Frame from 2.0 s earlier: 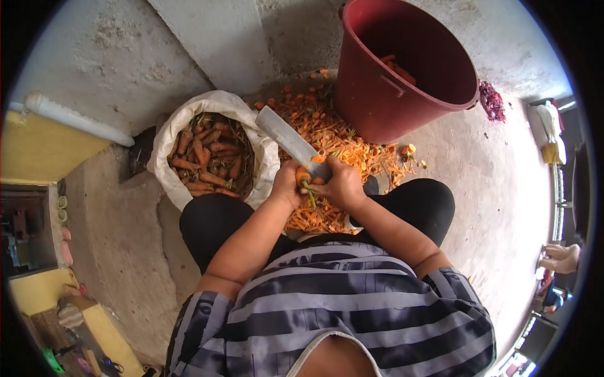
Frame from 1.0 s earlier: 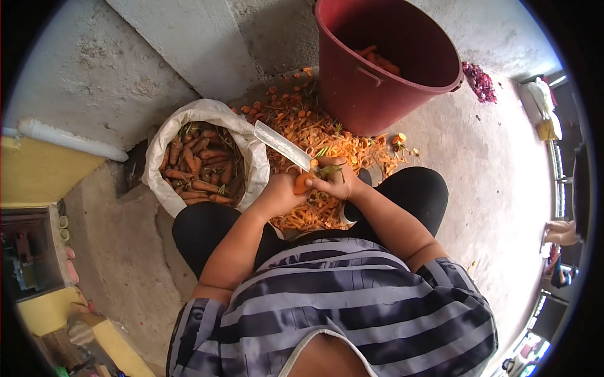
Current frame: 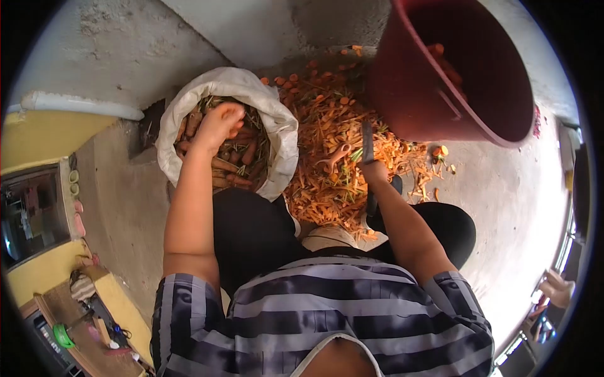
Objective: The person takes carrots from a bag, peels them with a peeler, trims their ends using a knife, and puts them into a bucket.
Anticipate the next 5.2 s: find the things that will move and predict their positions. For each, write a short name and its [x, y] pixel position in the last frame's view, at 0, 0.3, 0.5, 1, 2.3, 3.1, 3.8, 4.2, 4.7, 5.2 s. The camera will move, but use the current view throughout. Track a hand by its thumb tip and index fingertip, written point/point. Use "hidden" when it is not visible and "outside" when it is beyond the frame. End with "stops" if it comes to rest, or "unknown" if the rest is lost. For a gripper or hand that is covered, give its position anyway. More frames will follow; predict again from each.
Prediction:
large knife with black handle: [368, 160] [365, 146] [363, 152] stops
peach Y-shaped peeler: [334, 157] [334, 157] [334, 157] [328, 158] [388, 225] [397, 191] [372, 224] [394, 192] [400, 188] [394, 196]
carrot with green stem: hidden hidden hidden [250, 145] [324, 264] [328, 264] [329, 248] [327, 250] stops
left hand: [241, 110]/[242, 111] [236, 153]/[234, 151] [245, 149]/[244, 143] [252, 153]/[248, 143] [323, 255]/[341, 255] [326, 255]/[343, 256] [328, 239]/[342, 243] stops
right hand: [356, 164]/[367, 170] [351, 149]/[354, 139] [348, 150]/[341, 138] [336, 162]/[340, 151] [429, 211]/[424, 208] [426, 177]/[425, 177] [406, 209]/[402, 209] [430, 182]/[423, 184] [430, 171]/[427, 180] [424, 181]/[420, 185]

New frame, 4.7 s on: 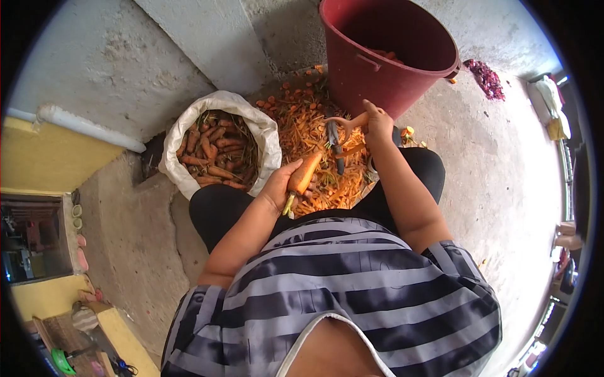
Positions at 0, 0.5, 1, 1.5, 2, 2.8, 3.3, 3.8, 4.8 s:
peach Y-shaped peeler: [350, 124] [346, 128] [340, 137] [332, 146] [329, 150] [344, 130] [344, 130] [348, 124] [320, 137]
carrot with green stem: [304, 173] [303, 174] [303, 175] [303, 176] [303, 178] [310, 180] [310, 181] [311, 179] [295, 155]
left hand: [299, 160]/[314, 166] [300, 161]/[314, 165] [301, 161]/[314, 165] [302, 160]/[315, 164] [302, 160]/[313, 163] [310, 163]/[320, 171] [309, 164]/[319, 169] [307, 161]/[317, 163] [293, 143]/[305, 151]
right hand: [365, 102]/[367, 110] [360, 106]/[360, 111] [351, 111]/[353, 118] [341, 117]/[344, 124] [336, 117]/[340, 125] [348, 107]/[352, 116] [347, 107]/[351, 114] [357, 100]/[357, 106] [322, 115]/[322, 122]

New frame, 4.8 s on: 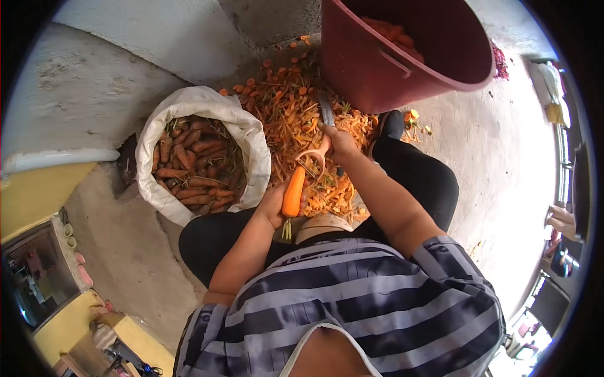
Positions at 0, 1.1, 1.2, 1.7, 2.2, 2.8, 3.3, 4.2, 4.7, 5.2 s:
large knife with black handle: [328, 121] [323, 148] [317, 160] [302, 150] [334, 142] [301, 164] [321, 155] [307, 169] [316, 161] [395, 131]
peach Y-shaped peeler: [320, 152] [312, 132] stops
carrot with green stem: [293, 191] [290, 169] [291, 172] [326, 196] [297, 209] [299, 220] [316, 213] [316, 218] [296, 192] [381, 93]
left hand: [289, 175]/[306, 184] [298, 179]/[290, 173] [298, 180]/[287, 173] [325, 203]/[319, 185] [296, 191]/[306, 181] [296, 195]/[311, 195] [308, 220]/[317, 199] [327, 230]/[327, 216] [306, 203]/[292, 194] [292, 203]/[283, 188]
right hand: [322, 123]/[323, 131] [331, 162]/[336, 160] [336, 182]/[337, 177] [339, 199]/[336, 190] [333, 211]/[352, 182] [317, 243]/[329, 210] [335, 225]/[326, 205] [325, 236]/[332, 207] [321, 180]/[322, 194] [425, 105]/[410, 98]

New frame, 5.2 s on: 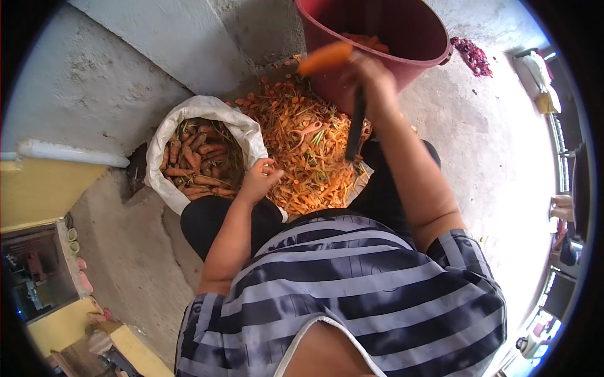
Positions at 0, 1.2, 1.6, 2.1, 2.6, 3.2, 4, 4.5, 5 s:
large knife with black handle: [360, 104] [308, 112] [324, 114] stops
peach Y-shaped peeler: [305, 132] [305, 132] [301, 136] [306, 104] [299, 104] [291, 93] [278, 122] [284, 110] [282, 110]
long carrot: hidden hidden hidden [243, 115] [287, 107] [271, 125] [271, 135] stops
left hand: [281, 173]/[273, 164] [214, 142]/[212, 139] [217, 146]/[216, 143] [242, 112]/[242, 119] [278, 102]/[293, 106] [267, 114]/[278, 116] stops
right hand: [353, 57]/[349, 61] [320, 137]/[336, 138] [311, 126]/[308, 123] [311, 100]/[315, 99] [300, 79]/[300, 82] [291, 69]/[298, 75] [271, 99]/[277, 101] [278, 84]/[284, 87] [276, 87]/[281, 88]

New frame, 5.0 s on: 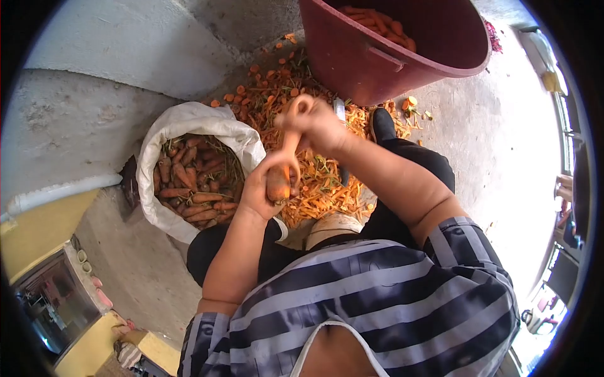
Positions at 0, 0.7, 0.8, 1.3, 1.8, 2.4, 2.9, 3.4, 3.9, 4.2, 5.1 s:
large knife with black handle: [343, 165] [343, 165] [343, 165] [343, 165] [343, 165] [343, 165] [343, 165] [343, 165] [343, 165] [343, 165] [341, 138]
peach Y-shaped peeler: [290, 146] [298, 121] [322, 91] [319, 95] [317, 95] [317, 95] [315, 98] [315, 96] [314, 97] [297, 130] [300, 132]
left hand: [271, 157]/[285, 156] [277, 160]/[295, 161] [280, 159]/[297, 160] [281, 159]/[299, 159] [283, 159]/[301, 157] [278, 157]/[294, 154] [277, 157]/[297, 151] [276, 158]/[292, 156] [275, 158]/[294, 155] [278, 159]/[299, 154] [277, 155]/[288, 153]
right hand: [279, 121]/[286, 117] [293, 96]/[299, 94] [326, 65]/[333, 71] [321, 74]/[328, 77] [316, 76]/[325, 78] [323, 71]/[327, 76] [321, 73]/[326, 78] [321, 74]/[326, 78] [322, 72]/[324, 77] [292, 101]/[300, 102] [348, 141]/[348, 146]

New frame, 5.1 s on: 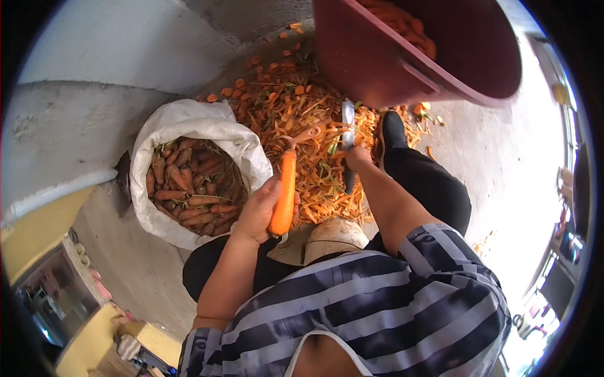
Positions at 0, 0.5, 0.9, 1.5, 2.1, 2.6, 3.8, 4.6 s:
large knife with black handle: [348, 144] [342, 145] [357, 211] [352, 334] [341, 331] [366, 277] [371, 363] [377, 373]
long carrot: [284, 193] [280, 186] [275, 216] [306, 259] [309, 265] [309, 253] [330, 279] [358, 319]
left hand: [280, 183]/[292, 176] [286, 184]/[287, 170] [279, 211]/[279, 190] [315, 270]/[303, 250] [317, 274]/[307, 259] [320, 249]/[309, 233] [318, 277]/[330, 277] [367, 322]/[354, 319]
right hand: [355, 149]/[356, 152] [342, 145]/[348, 143] [365, 169]/[347, 165] [373, 286]/[374, 278] [356, 278]/[354, 268] [358, 236]/[359, 224] [352, 320]/[350, 288] [356, 337]/[375, 294]

